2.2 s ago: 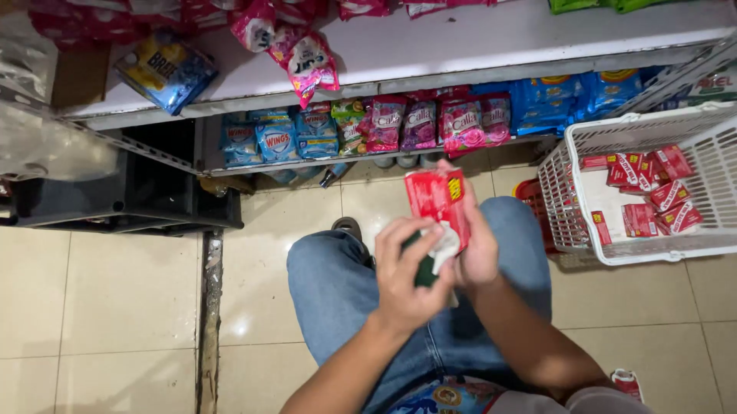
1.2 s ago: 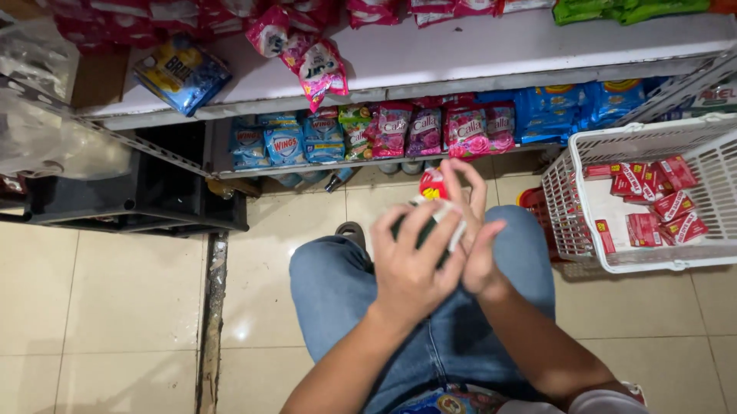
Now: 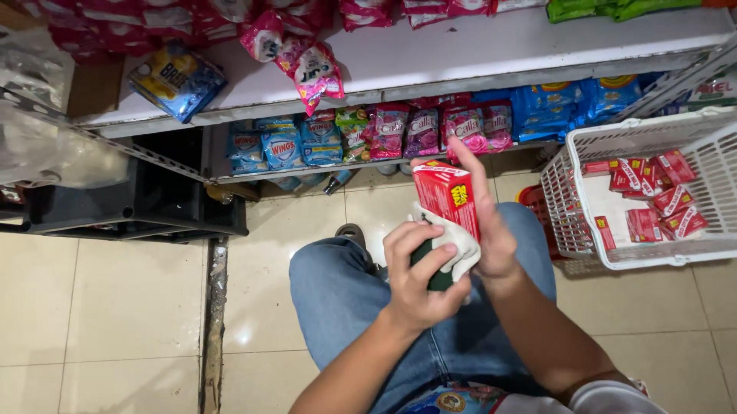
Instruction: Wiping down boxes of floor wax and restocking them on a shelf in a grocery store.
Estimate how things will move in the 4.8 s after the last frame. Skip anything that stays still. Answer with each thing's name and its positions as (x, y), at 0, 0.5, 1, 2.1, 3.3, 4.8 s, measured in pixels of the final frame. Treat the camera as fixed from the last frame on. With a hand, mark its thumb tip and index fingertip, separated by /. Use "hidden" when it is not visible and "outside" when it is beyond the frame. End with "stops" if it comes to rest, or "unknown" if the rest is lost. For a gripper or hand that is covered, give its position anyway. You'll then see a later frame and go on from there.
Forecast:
red floor wax box: (447, 200) (446, 211) (467, 214) (458, 190) (469, 172) (429, 201)
white cloth with green pad: (446, 251) (425, 228) (418, 226) (449, 250) (454, 241) (398, 251)
left hand: (465, 266)/(445, 243) (430, 241)/(433, 206) (428, 231)/(423, 200) (453, 260)/(445, 231) (477, 255)/(470, 228) (425, 249)/(423, 199)
right hand: (494, 201)/(453, 142) (470, 231)/(446, 195) (499, 228)/(467, 192) (493, 152)/(469, 150) (531, 141)/(453, 134) (462, 245)/(453, 184)

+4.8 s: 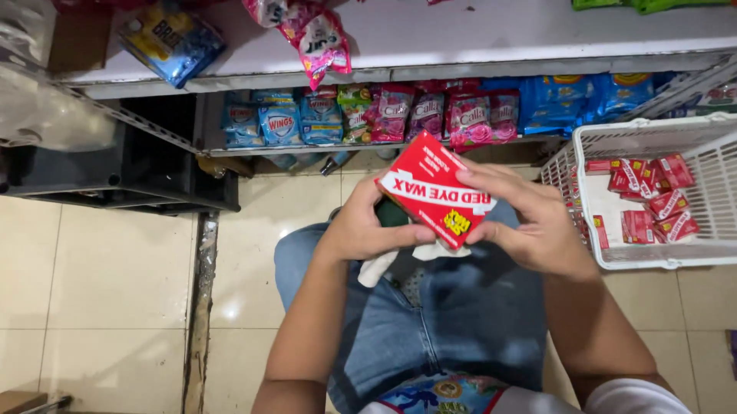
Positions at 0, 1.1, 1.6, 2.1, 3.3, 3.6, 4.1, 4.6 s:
red floor wax box: (625, 175) hidden hidden hidden hidden (587, 241) (636, 232) (475, 204)
white cloth with green pad: (400, 238) (402, 264) (408, 260) (398, 254) (556, 281) (567, 289) (527, 279) (482, 229)
left hand: (427, 238)/(429, 188) (395, 232)/(409, 230) (396, 227)/(410, 227) (390, 219)/(406, 221) (555, 250)/(567, 271) (567, 259)/(581, 282) (538, 247)/(547, 257) (485, 235)/(482, 206)

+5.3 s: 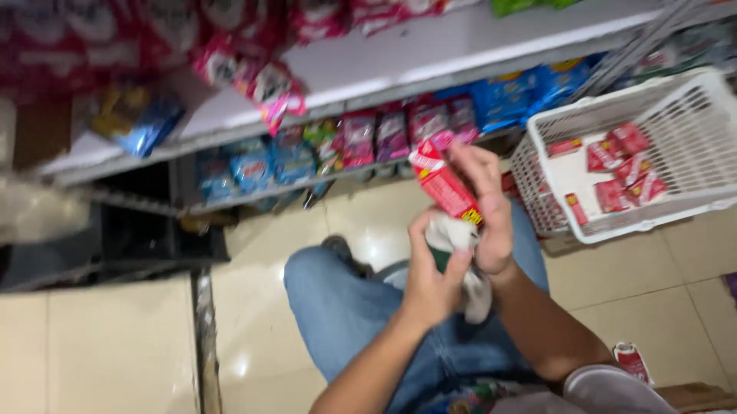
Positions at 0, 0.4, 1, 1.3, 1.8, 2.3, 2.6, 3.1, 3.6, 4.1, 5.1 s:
red floor wax box: (446, 186) (430, 225) (428, 227) (432, 182) (410, 202) (425, 234) (429, 229) (417, 260) (427, 240) (433, 206) (409, 186)
white cloth with green pad: (455, 253) (383, 232) (395, 233) (434, 214) (395, 221) (389, 222) (391, 239) (343, 239) (330, 239) (416, 243) (427, 242)
left hand: (461, 244)/(426, 207) (369, 225)/(360, 196) (382, 215)/(375, 187) (441, 229)/(423, 199) (394, 224)/(364, 189) (384, 231)/(356, 190) (374, 242)/(360, 203) (330, 239)/(327, 222) (305, 248)/(310, 225) (408, 246)/(380, 215) (402, 244)/(400, 206)
right hand: (483, 205)/(449, 154) (457, 217)/(433, 198) (441, 209)/(414, 203) (457, 202)/(436, 183) (423, 219)/(404, 198) (418, 247)/(409, 202) (427, 251)/(407, 216) (418, 272)/(395, 250) (433, 239)/(412, 227) (420, 221)/(425, 180) (412, 215)/(423, 149)

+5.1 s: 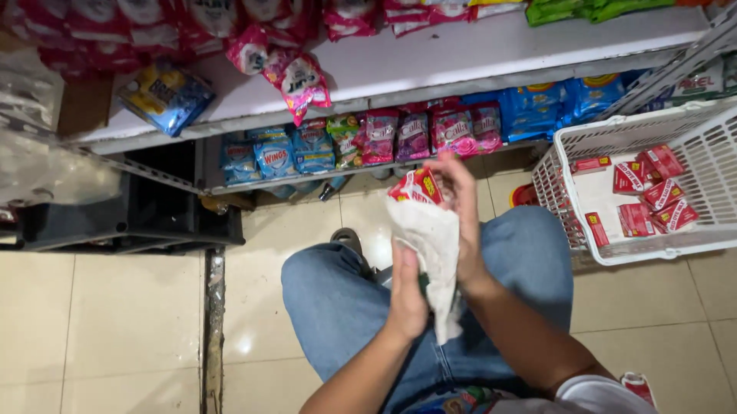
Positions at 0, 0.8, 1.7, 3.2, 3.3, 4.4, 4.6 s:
red floor wax box: (419, 193) hidden (423, 228) (432, 177) (432, 190) (431, 238) (456, 245)
white cloth with green pad: (430, 251) (394, 231) (410, 257) (435, 243) (450, 255) (380, 214) (420, 233)
left hand: (404, 250)/(408, 212) (370, 232)/(372, 196) (398, 250)/(401, 219) (432, 261)/(402, 204) (461, 277)/(410, 214) (368, 215)/(360, 185) (413, 229)/(409, 195)
right hand: (418, 223)/(437, 159) (424, 258)/(409, 219) (407, 264)/(457, 191) (426, 227)/(438, 176) (433, 235)/(419, 193) (455, 235)/(416, 224) (462, 225)/(428, 223)

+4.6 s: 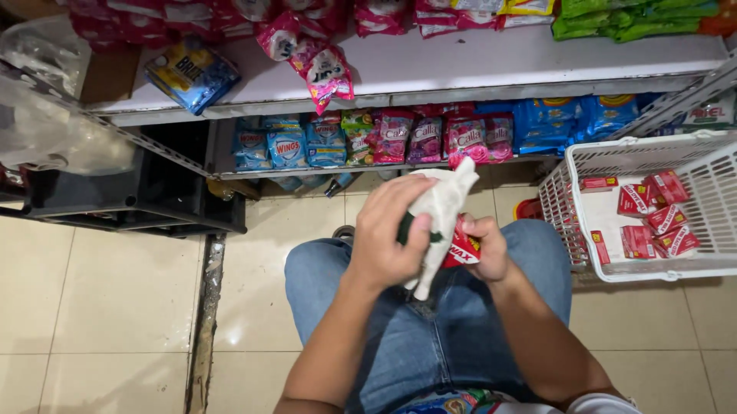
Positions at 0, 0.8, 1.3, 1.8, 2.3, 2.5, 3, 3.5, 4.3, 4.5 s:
red floor wax box: (461, 243) (444, 195) (434, 227) (422, 203) (427, 208) (408, 208) (429, 202) (438, 224) (444, 261) (446, 270)
white cloth with green pad: (434, 221) (432, 225) (407, 207) (416, 231) (420, 244) (399, 230) (418, 240) (417, 259) (442, 233) (426, 233)
left hand: (427, 216)/(427, 183) (430, 234)/(408, 190) (402, 218)/(382, 167) (406, 227)/(395, 190) (427, 256)/(397, 214) (398, 236)/(384, 199) (422, 241)/(401, 205) (424, 260)/(407, 247) (435, 247)/(435, 226) (400, 221)/(409, 211)
right hand: (469, 224)/(435, 219) (468, 185)/(429, 174) (446, 235)/(423, 194) (433, 234)/(425, 194) (429, 228)/(436, 184) (427, 253)/(421, 202) (433, 229)/(446, 182) (442, 249)/(432, 224) (456, 240)/(440, 216) (443, 241)/(432, 218)

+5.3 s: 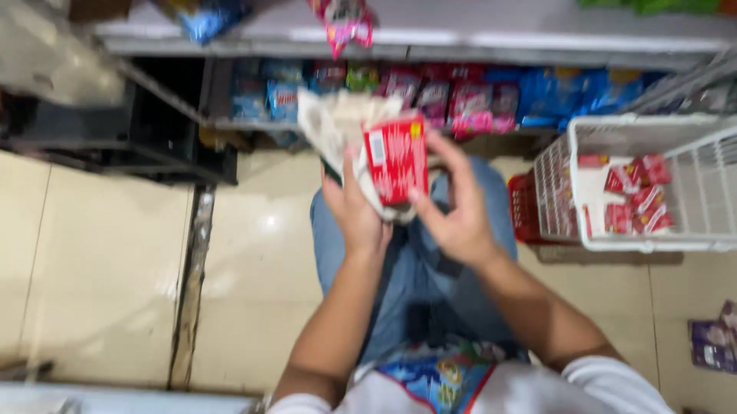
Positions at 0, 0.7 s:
white cloth with green pad: (350, 138) (369, 150)
left hand: (349, 153)/(347, 137) (359, 155)/(392, 134)
right hand: (414, 193)/(436, 136) (427, 185)/(429, 169)

